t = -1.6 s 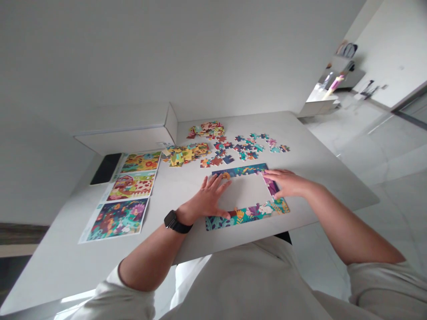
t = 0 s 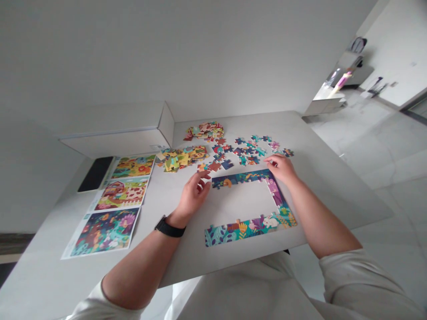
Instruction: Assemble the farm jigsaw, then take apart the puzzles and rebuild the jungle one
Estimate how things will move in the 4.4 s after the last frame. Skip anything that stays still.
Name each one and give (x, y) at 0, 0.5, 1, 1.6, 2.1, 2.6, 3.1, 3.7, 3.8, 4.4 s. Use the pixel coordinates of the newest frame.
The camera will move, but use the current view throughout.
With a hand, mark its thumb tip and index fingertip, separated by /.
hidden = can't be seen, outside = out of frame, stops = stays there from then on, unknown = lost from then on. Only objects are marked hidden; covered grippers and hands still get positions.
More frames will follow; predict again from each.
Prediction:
dark blue corner puzzle piece: (227, 164) (227, 164) (227, 164) (227, 164) (227, 164) (231, 159) (220, 174) (216, 178) (216, 179) (209, 184)
right hand: (268, 163)/(263, 163) (260, 165)/(253, 164) (260, 167)/(254, 164) (265, 159)/(258, 158) (233, 164)/(223, 159) (232, 160)/(230, 158) (221, 177)/(222, 173) (219, 180)/(221, 177) (218, 180)/(221, 177) (223, 174)/(222, 172)

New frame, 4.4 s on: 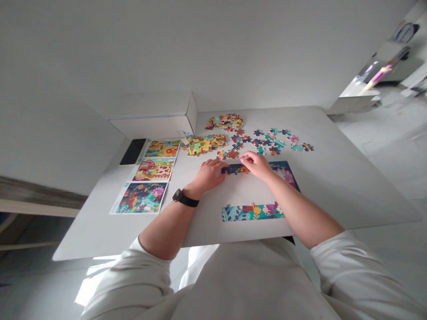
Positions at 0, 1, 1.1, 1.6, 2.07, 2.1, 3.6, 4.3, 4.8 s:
left hand: (223, 174)/(228, 167) (225, 174)/(230, 172) (226, 175)/(230, 172) (228, 178)/(231, 166) (230, 178)/(233, 170) (231, 178)/(233, 169) (240, 209)/(243, 173) (229, 171)/(234, 170) (222, 166)/(226, 163)
right hand: (240, 161)/(239, 160) (240, 164)/(237, 163) (240, 164)/(237, 163) (240, 163)/(237, 161) (239, 164)/(236, 163) (239, 164)/(236, 163) (291, 191)/(280, 169) (282, 156)/(278, 156) (281, 154)/(277, 157)

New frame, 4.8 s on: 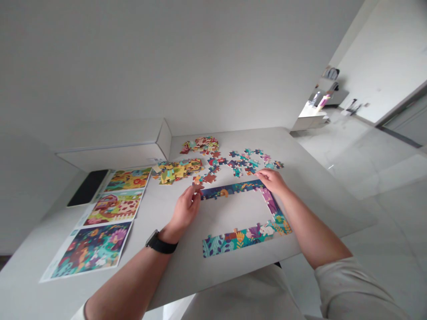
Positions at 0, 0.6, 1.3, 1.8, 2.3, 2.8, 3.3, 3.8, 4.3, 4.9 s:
dark purple edge puzzle piece: (233, 164) (233, 164) (233, 164) (233, 164) (233, 164) (233, 164) (233, 164) (233, 164) (231, 164) (208, 194)
left hand: (198, 193)/(203, 189) (197, 189)/(199, 188) (201, 190)/(203, 193) (201, 191)/(203, 191) (199, 189)/(198, 182) (188, 183)/(186, 176) (187, 184)/(186, 176) (188, 184)/(187, 176) (190, 184)/(188, 176) (211, 197)/(209, 196)
right hand: (256, 174)/(254, 176) (256, 175)/(254, 178) (257, 174)/(255, 177) (256, 174)/(255, 177) (259, 164)/(256, 160) (227, 161)/(225, 158) (233, 157)/(229, 156) (235, 155)/(233, 157) (233, 169)/(233, 164) (216, 190)/(214, 182)

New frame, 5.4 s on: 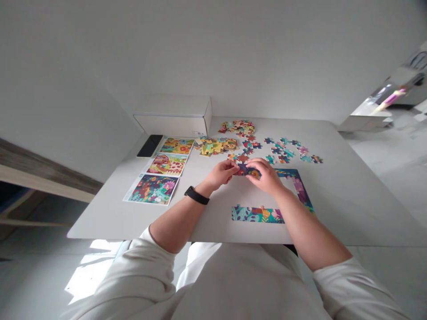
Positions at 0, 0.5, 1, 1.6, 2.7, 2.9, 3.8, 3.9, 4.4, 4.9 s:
dark purple edge puzzle piece: (242, 168) (237, 180) stops
red and navy edge puzzle piece: (257, 145) (257, 145) (257, 145) (257, 145) (257, 146) (258, 145) (243, 170) (243, 171) (241, 174) (238, 173)
left hand: (242, 166)/(236, 170) (232, 167)/(233, 166) (233, 175)/(238, 176) (235, 175)/(238, 174) (230, 158)/(231, 158) (229, 159)/(231, 158) (242, 170)/(237, 170) (242, 172)/(236, 173) (242, 174)/(235, 176) (241, 174)/(234, 177)
right hand: (247, 175)/(245, 168) (241, 184)/(237, 179) (240, 183)/(235, 180) (252, 168)/(245, 165) (259, 150)/(258, 145) (260, 151)/(260, 146) (245, 173)/(248, 171) (244, 174)/(247, 172) (248, 170)/(247, 168) (243, 182)/(238, 177)

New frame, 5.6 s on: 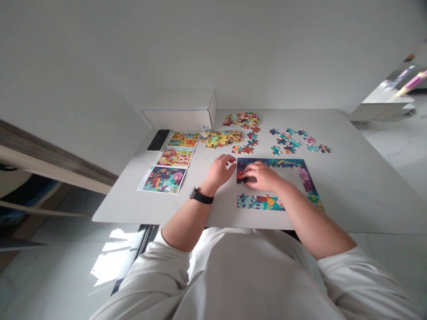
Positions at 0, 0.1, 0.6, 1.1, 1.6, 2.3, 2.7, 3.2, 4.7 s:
red and teal edge puzzle piece: (252, 136) (252, 136) (252, 136) (252, 136) (252, 136) (252, 136) (252, 136) (253, 135) (247, 169)
left hand: (234, 165)/(235, 163) (235, 166)/(236, 163) (239, 175)/(244, 171) (239, 177)/(242, 177) (240, 177)/(242, 177) (237, 158)/(234, 157) (234, 155)/(232, 154) (230, 152)/(228, 153) (248, 170)/(243, 168)
right hand: (246, 183)/(240, 181) (246, 183)/(239, 181) (246, 184)/(240, 181) (245, 179)/(242, 179) (245, 180)/(243, 178) (271, 153)/(268, 152) (265, 139)/(262, 137) (255, 140)/(250, 136) (249, 168)/(251, 165)

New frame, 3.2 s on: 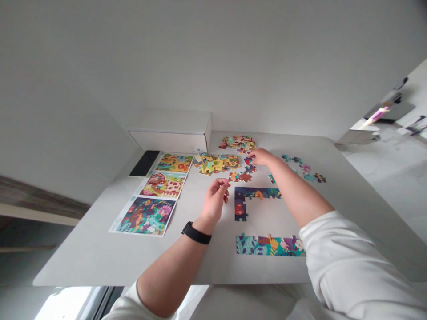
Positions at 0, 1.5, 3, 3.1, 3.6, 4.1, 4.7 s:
red and teal edge puzzle piece: (250, 160) (249, 206) (244, 215) (244, 215) (244, 215) (243, 213) (242, 224)
left hand: (230, 185)/(228, 184) (251, 207)/(244, 202) (241, 224)/(238, 221) (241, 224)/(238, 221) (240, 223)/(237, 221) (242, 215)/(238, 211) (241, 225)/(245, 212)
right hand: (252, 165)/(248, 160) (251, 203)/(252, 198) (248, 220)/(243, 214) (248, 220)/(243, 215) (248, 220)/(242, 215) (248, 218)/(243, 210) (255, 236)/(246, 229)

